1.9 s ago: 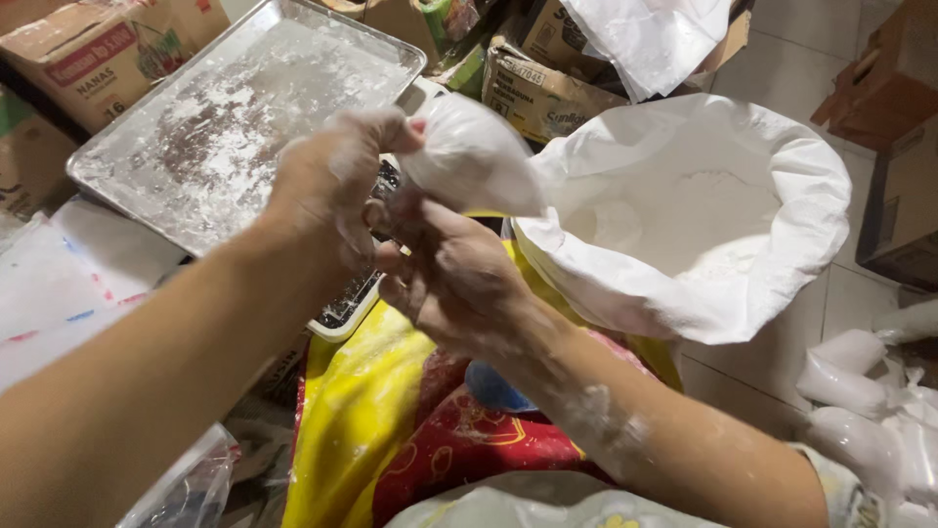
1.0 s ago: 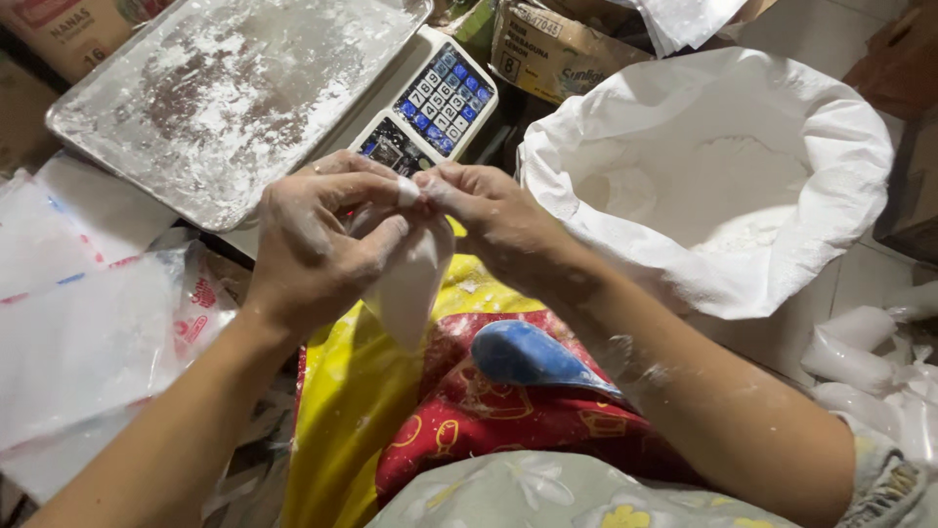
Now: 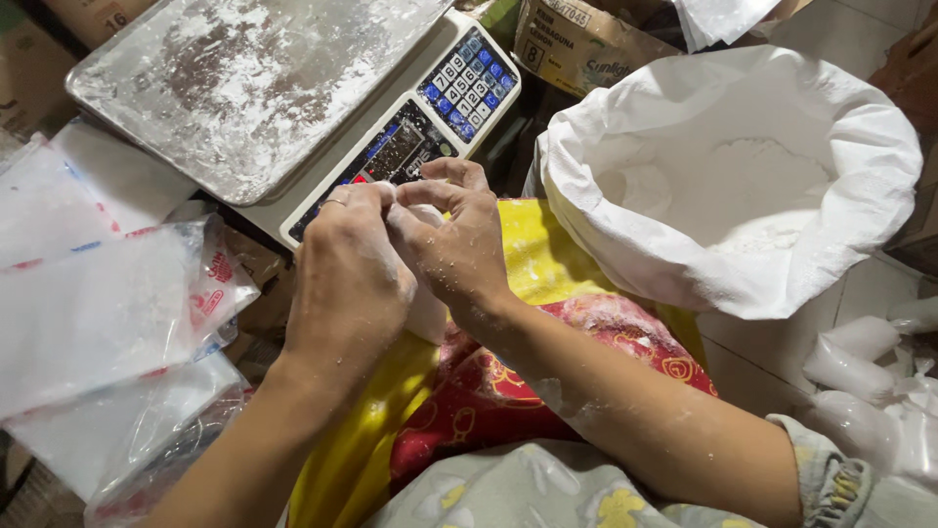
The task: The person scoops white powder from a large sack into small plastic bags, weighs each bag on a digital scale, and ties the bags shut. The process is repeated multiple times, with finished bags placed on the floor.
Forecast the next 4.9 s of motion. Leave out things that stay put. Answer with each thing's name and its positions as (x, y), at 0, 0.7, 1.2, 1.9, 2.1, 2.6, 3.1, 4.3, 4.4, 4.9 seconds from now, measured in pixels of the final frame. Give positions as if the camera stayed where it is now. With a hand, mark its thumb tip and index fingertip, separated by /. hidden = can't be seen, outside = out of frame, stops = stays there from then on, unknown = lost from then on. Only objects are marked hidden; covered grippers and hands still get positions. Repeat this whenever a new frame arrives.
small knotted bag of white powder: (424, 293) (409, 282) (403, 281) (411, 294) (417, 293) (421, 280) (423, 283) (726, 245) (753, 257) (827, 362)
left hand: (389, 225)/(397, 205) (394, 222)/(332, 162) (376, 218)/(343, 172) (392, 219)/(371, 187) (391, 229)/(393, 187) (398, 222)/(413, 209) (408, 227)/(426, 224) (834, 117)/(815, 137) (855, 147)/(824, 157) (918, 299)/(851, 268)
right hand: (391, 213)/(393, 203) (408, 218)/(391, 213) (397, 227)/(385, 199) (397, 229)/(406, 235) (398, 198)/(395, 207) (405, 171)/(399, 208) (420, 178)/(421, 221) (766, 272)/(740, 209) (796, 284)/(764, 231) (869, 374)/(829, 351)

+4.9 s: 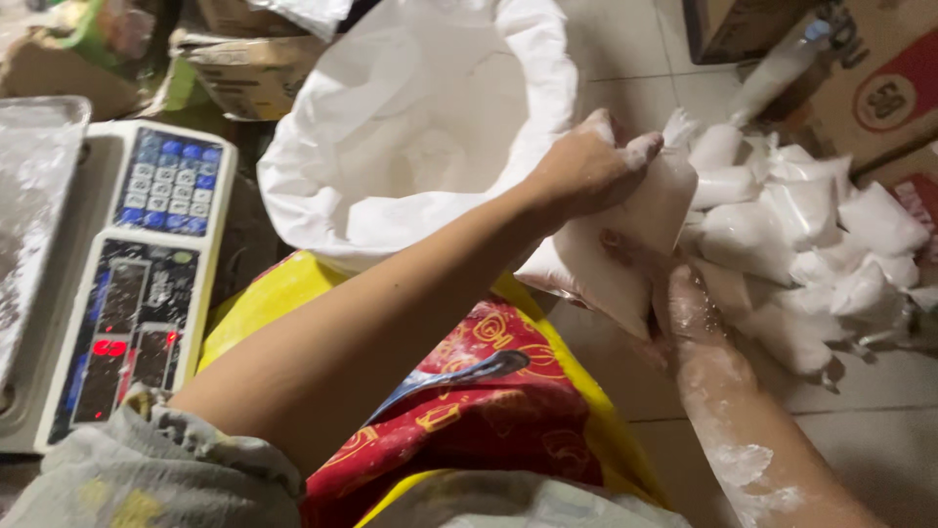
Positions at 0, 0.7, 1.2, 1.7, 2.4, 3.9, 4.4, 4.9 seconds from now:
small knotted bag of white powder: (623, 235) (789, 273) hidden hidden hidden hidden hidden hidden
left hand: (653, 138)/(609, 135) (740, 290)/(712, 273) (779, 355)/(762, 322) (748, 338)/(741, 294) (624, 233)/(589, 283) (201, 430)/(198, 404) outside outside
right hand: (636, 236)/(619, 224) (803, 276)/(782, 271) (926, 262)/(922, 259) (917, 246)/(926, 238) (743, 165)/(723, 186) (311, 352)/(313, 342) (170, 466)/(188, 445) outside

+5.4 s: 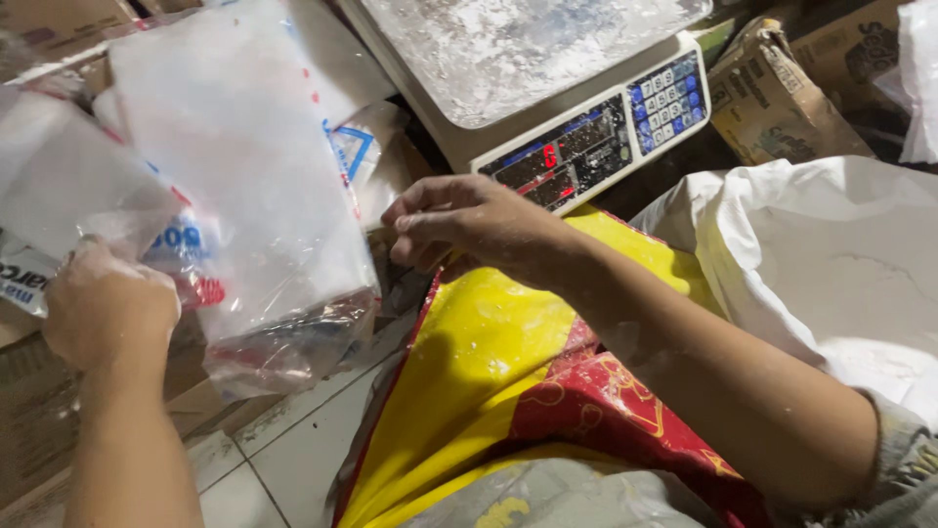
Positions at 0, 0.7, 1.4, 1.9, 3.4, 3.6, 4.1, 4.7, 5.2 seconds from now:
pack of plastic bags with red and blue print: (85, 191) (73, 240) stops
wide pack of clear plastic bags: (242, 183) (239, 181) (247, 167) (268, 160) (257, 129) (256, 124) (255, 127) (233, 99) (476, 162)
single clear plastic bag: hidden hidden hidden hidden hidden hidden (413, 154) (599, 126) (823, 171)
left hand: (135, 267)/(118, 268) (363, 312)/(313, 221) (398, 282)/(352, 228) (398, 301)/(371, 238) (353, 172)/(274, 143) (293, 152)/(207, 166) (254, 94)/(211, 116) (279, 102)/(214, 124) (691, 267)/(745, 116)
right hand: (404, 221)/(393, 225) (370, 274)/(380, 272) (448, 233)/(444, 238) (463, 328)/(431, 338) (425, 219)/(434, 228) (421, 223)/(439, 226) (470, 139)/(448, 155) (803, 115)/(788, 120) outside

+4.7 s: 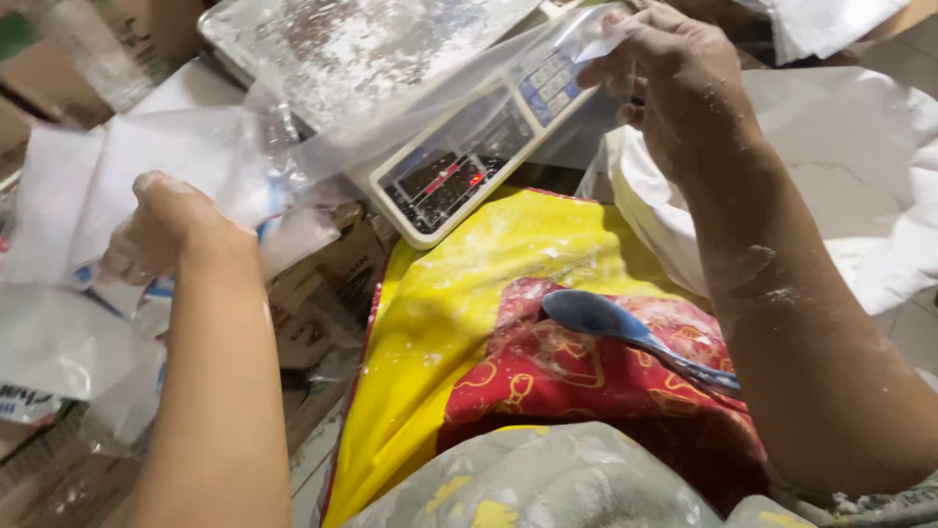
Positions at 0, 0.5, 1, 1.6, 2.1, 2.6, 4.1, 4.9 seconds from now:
wide pack of clear plastic bags: (147, 176) (239, 151) stops
single clear plastic bag: (454, 95) (663, 71) (749, 89) (638, 181) (648, 148) (615, 117) (545, 136) (676, 173)
left hand: (189, 166)/(144, 204) (585, 195)/(557, 45) (572, 110)/(574, 120) (651, 106)/(608, 153) (677, 104)/(643, 100) (582, 3)/outside (680, 83)/(679, 98) (627, 84)/(639, 117)
right hand: (618, 28)/(608, 36) outside outside (619, 200)/(646, 131) (679, 181)/(697, 157) (731, 136)/(725, 140) (699, 162)/(689, 140) (773, 162)/(772, 151)

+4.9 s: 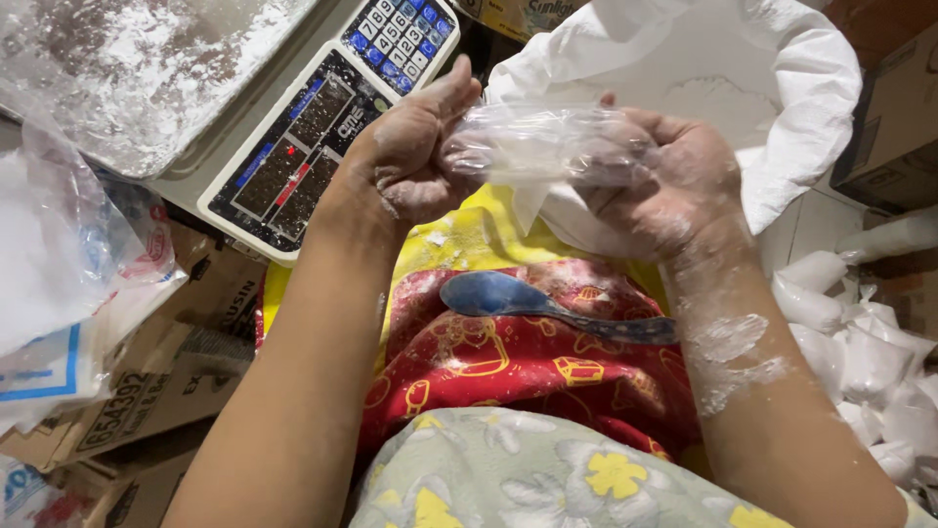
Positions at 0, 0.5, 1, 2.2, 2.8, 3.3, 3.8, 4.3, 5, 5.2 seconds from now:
single clear plastic bag: (539, 147) (519, 127) (529, 109) (540, 77) (547, 78) (549, 77) (505, 157) (511, 133) (522, 133) (530, 122)
translucent plastic scoop cup: hidden hidden hidden (571, 141) (607, 131) (580, 140) (571, 138) (606, 127) (553, 151) (563, 146)
large white sack of powder: (689, 95) (689, 95) (689, 95) (689, 95) (689, 95) (689, 95) (653, 121) (643, 120) (648, 107) (663, 99)
left hand: (463, 60)/(488, 93) (459, 97)/(457, 62) (495, 96)/(508, 70) (508, 78)/(527, 36) (510, 78)/(531, 36) (518, 80)/(537, 38) (527, 65)/(474, 78) (504, 46)/(501, 44) (532, 52)/(488, 18) (508, 63)/(500, 34)
right hand: (630, 116)/(623, 107) (569, 149)/(552, 135) (586, 125)/(573, 109) (560, 145)/(599, 119) (608, 113)/(691, 120) (575, 126)/(627, 107) (565, 133)/(572, 127) (608, 113)/(617, 115) (560, 134)/(582, 149) (575, 126)/(580, 147)

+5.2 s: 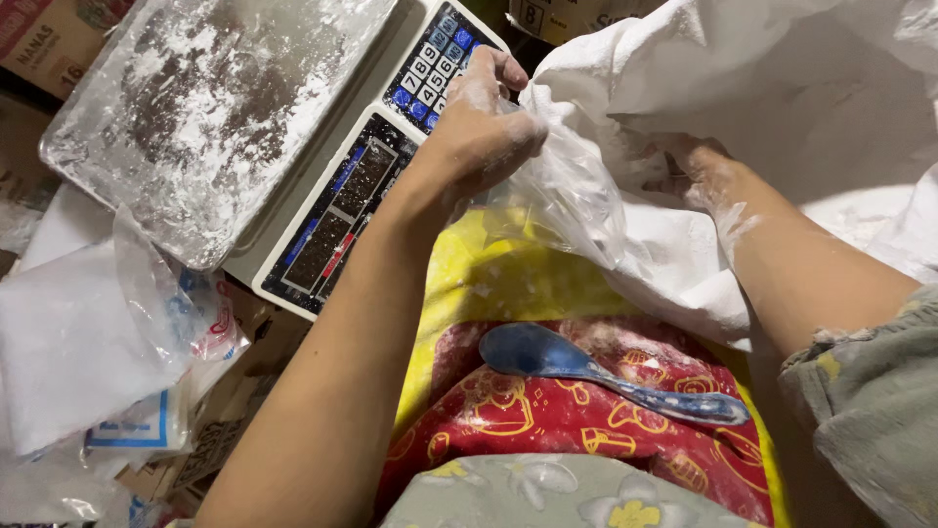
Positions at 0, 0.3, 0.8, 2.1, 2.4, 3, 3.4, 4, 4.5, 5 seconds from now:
single clear plastic bag: (564, 191) (576, 178) (563, 182) (759, 98) (811, 96) (822, 114) (722, 101) (689, 103) (676, 104) (656, 103)
translucent plastic scoop cup: (633, 161) (655, 146) (726, 113) (930, 35) outside outside outside (832, 81) (849, 131) (824, 140)
large white sack of powder: (747, 154) (785, 185) stops
left hand: (530, 128)/(520, 89) (486, 151)/(525, 155) (546, 134)/(557, 137) (803, 22)/outside outside (840, 37)/outside (689, 71)/outside (630, 118)/outside (612, 115)/outside (597, 118)/outside
right hand: (646, 140)/(656, 158) (700, 135)/(696, 147) (834, 112)/(830, 111) outside outside outside outside (783, 121)/(774, 74) (840, 110)/(854, 27) (800, 161)/(829, 108)

